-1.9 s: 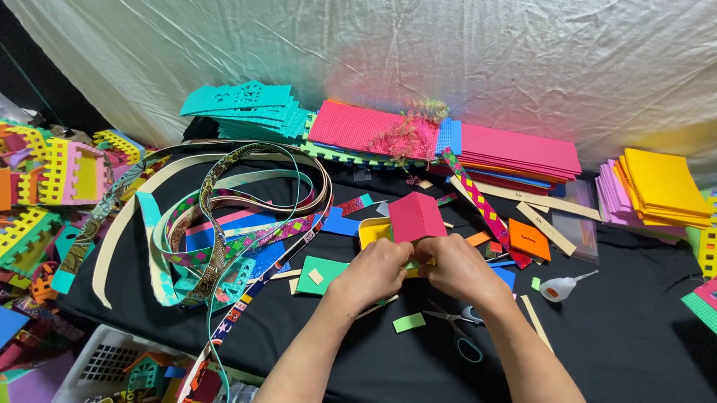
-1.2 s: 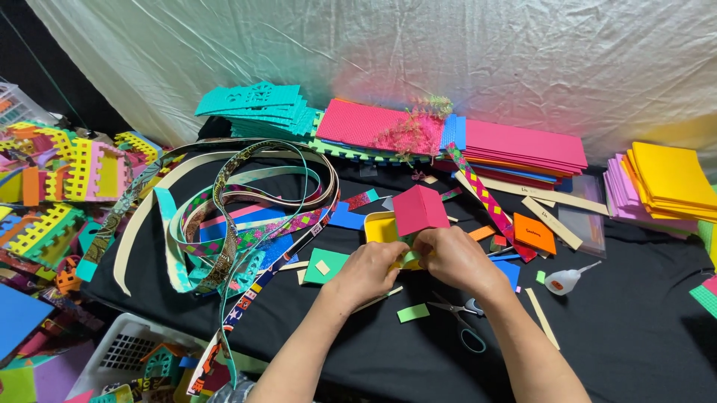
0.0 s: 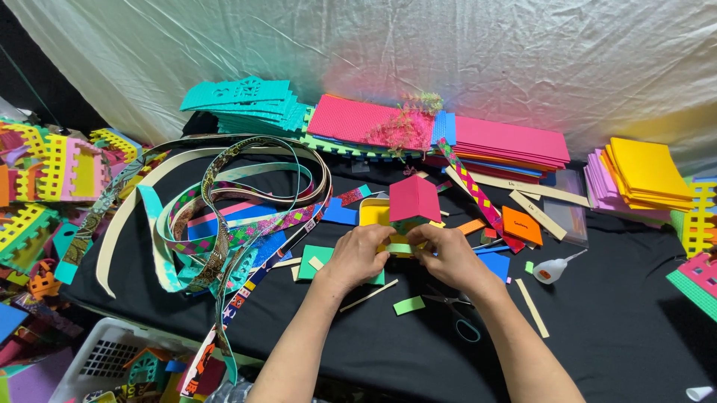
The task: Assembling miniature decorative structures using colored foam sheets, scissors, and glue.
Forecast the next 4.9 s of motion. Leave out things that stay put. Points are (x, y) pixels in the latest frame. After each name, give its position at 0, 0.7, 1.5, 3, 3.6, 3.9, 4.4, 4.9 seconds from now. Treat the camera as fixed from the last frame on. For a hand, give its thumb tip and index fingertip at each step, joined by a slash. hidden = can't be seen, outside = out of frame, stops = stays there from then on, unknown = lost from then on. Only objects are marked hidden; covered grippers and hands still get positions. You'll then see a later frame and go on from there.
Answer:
foam house with pink roof and yellow base: (407, 213) (407, 213) (407, 213) (407, 213) (406, 212) (406, 218) (407, 217) (394, 221)
long light green foam strip: (399, 247) (387, 237) (387, 237) (398, 238) (394, 238) (423, 226) (460, 268) (460, 268)
scissors with blue-black handles: (459, 311) (459, 311) (459, 311) (459, 311) (459, 311) (459, 311) (456, 303) (482, 308)
left hand: (385, 253)/(392, 234) (379, 248)/(384, 235) (389, 250)/(395, 242) (388, 249)/(391, 242) (387, 250)/(390, 234) (372, 254)/(376, 225) (369, 226)/(369, 218) (359, 219)/(371, 213)
right hand: (418, 254)/(407, 238) (404, 241)/(393, 230) (406, 243)/(396, 235) (418, 248)/(404, 231) (409, 247)/(401, 227) (451, 238)/(438, 221) (477, 330)/(472, 308) (504, 321)/(483, 301)

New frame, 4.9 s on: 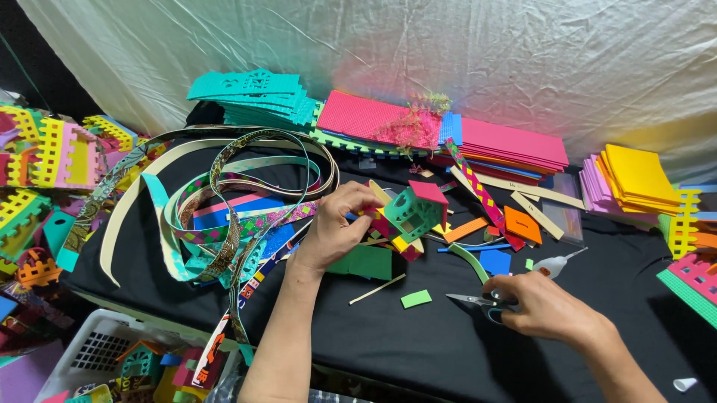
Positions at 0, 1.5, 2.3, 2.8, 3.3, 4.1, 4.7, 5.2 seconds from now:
foam house with pink roof and yellow base: (406, 216) (397, 198) stops
scissors with blue-black handles: (485, 302) (416, 238) (414, 240) (416, 240) (419, 240) (417, 238) (416, 236) (413, 229)
left hand: (371, 214)/(383, 207) (381, 191)/(397, 188) (384, 194)/(394, 194) (385, 193)/(390, 195) (383, 195)/(389, 197) (379, 192)/(384, 196) (386, 194)/(395, 191) (382, 179)/(390, 180)
right hand: (505, 315)/(485, 296) (433, 257)/(421, 228) (429, 254)/(419, 226) (430, 254)/(421, 228) (433, 251)/(422, 231) (432, 251)/(421, 225) (426, 246)/(414, 223) (427, 240)/(412, 216)

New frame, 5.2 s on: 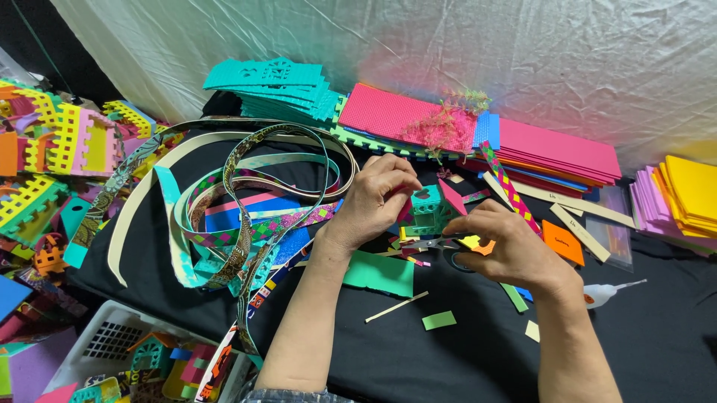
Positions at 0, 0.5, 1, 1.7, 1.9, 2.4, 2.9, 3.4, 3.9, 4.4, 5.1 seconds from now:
foam house with pink roof and yellow base: (425, 209) (428, 210) (429, 210) (429, 209) (430, 210) (427, 217) (428, 216) (439, 211) (462, 230) (458, 238) (460, 240)
long light green foam strip: (514, 297) (514, 297) (514, 297) (514, 297) (514, 297) (514, 297) (514, 297) (514, 297) (514, 297) (527, 272) (454, 227)
scissors with blue-black handles: (443, 244) (442, 243) (442, 243) (445, 241) (445, 240) (448, 242) (447, 246) (482, 284) (487, 317) stops
left hand: (411, 188)/(420, 190) (419, 188)/(425, 192) (421, 187)/(428, 194) (418, 184)/(425, 191) (418, 183)/(424, 191) (411, 181)/(418, 188) (412, 183)/(419, 189) (400, 190)/(413, 189) (422, 254)/(427, 247) (417, 265)/(422, 260) (411, 224)/(414, 208)
right hand: (457, 258)/(442, 230) (459, 257)/(442, 231) (458, 254)/(441, 231) (460, 249)/(443, 232) (459, 245)/(445, 231) (460, 253)/(446, 230) (462, 260)/(446, 235) (502, 298)/(485, 281) (539, 306)/(531, 305) (530, 274)/(521, 265) (519, 274)/(514, 271)

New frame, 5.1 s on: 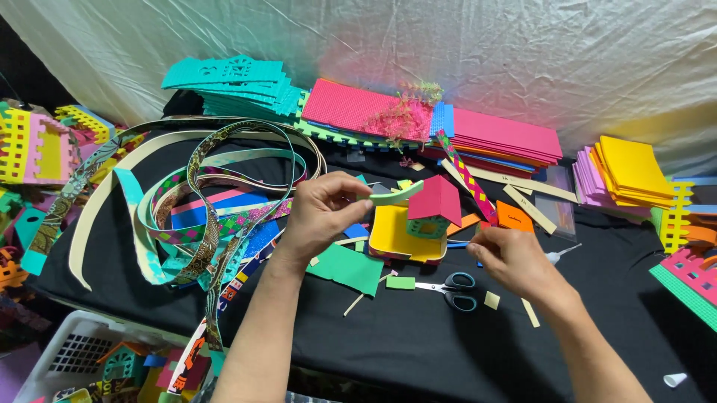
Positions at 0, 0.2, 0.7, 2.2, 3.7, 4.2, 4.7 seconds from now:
foam house with pink roof and yellow base: (419, 221) (419, 221) (441, 201) (395, 198) (396, 192) stops
long light green foam strip: (395, 196) (372, 181) (336, 162) (366, 167) (390, 212) (395, 215) (397, 218)
left hand: (371, 206)/(373, 190) (353, 192)/(355, 179) (327, 177)/(324, 169) (366, 194)/(365, 178) (385, 228)/(386, 214) (387, 230)/(392, 219) (383, 234)/(393, 221)
right hand: (475, 249)/(472, 246) (451, 241)/(453, 243) (463, 220)/(469, 214) (424, 214)/(421, 207) (402, 227)/(399, 212) (405, 230)/(403, 219) (402, 236)/(402, 224)

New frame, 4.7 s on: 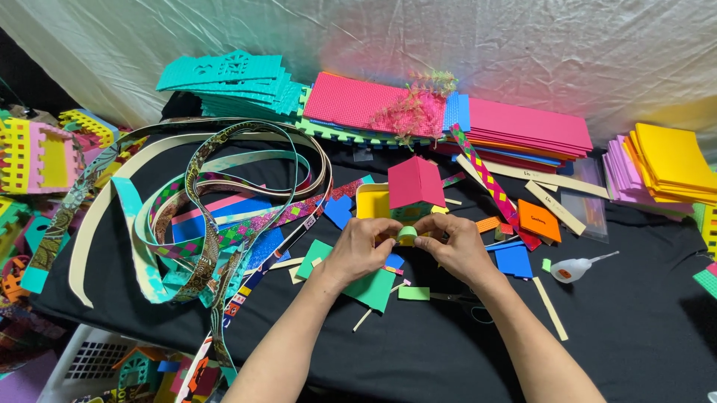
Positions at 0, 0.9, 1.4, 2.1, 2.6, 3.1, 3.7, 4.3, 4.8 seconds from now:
long light green foam strip: (408, 232) (407, 230) (408, 233) (418, 226) (415, 228) (417, 219) (387, 202) (406, 214) (410, 222)
white glue bottle with thin nozzle: (570, 269) (570, 269) (570, 269) (570, 269) (570, 269) (573, 272) (541, 186) (516, 209) (512, 210)
left hand: (394, 240)/(404, 225) (392, 240)/(402, 227) (406, 244)/(408, 224) (423, 238)/(420, 217) (409, 231)/(407, 213) (405, 224)/(407, 212) (377, 209)/(379, 195) (391, 219)/(396, 206) (398, 224)/(403, 212)
right hand: (415, 242)/(414, 229) (415, 240)/(413, 229) (413, 242)/(413, 231) (428, 237)/(423, 225) (628, 232)/(648, 208) (557, 277)/(567, 262) (531, 202)/(537, 163) (508, 223)/(493, 199) (499, 225)/(499, 204)

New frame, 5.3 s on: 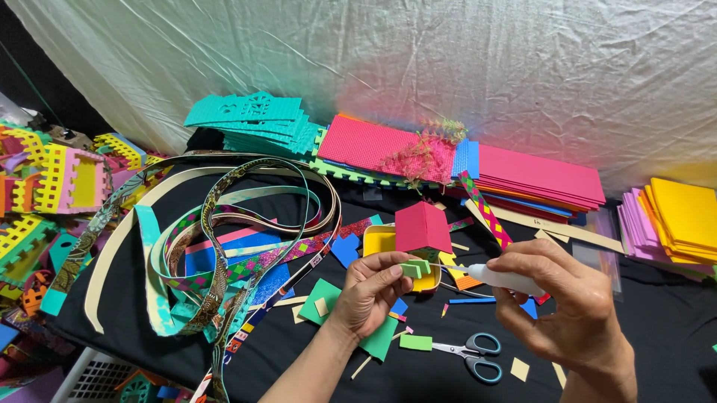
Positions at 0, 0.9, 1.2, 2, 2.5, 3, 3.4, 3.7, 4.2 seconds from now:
white glue bottle with thin nozzle: (507, 279) (505, 278) (503, 279) (503, 283) (503, 286) (500, 286) (498, 288) (501, 291) (494, 291)
right hand: (495, 284)/(493, 266) (493, 286)/(488, 268) (490, 285)/(486, 269) (490, 286)/(484, 272) (493, 290)/(485, 276) (490, 291)/(482, 276) (491, 292)/(480, 278) (501, 299)/(487, 280) (489, 297)/(477, 282)

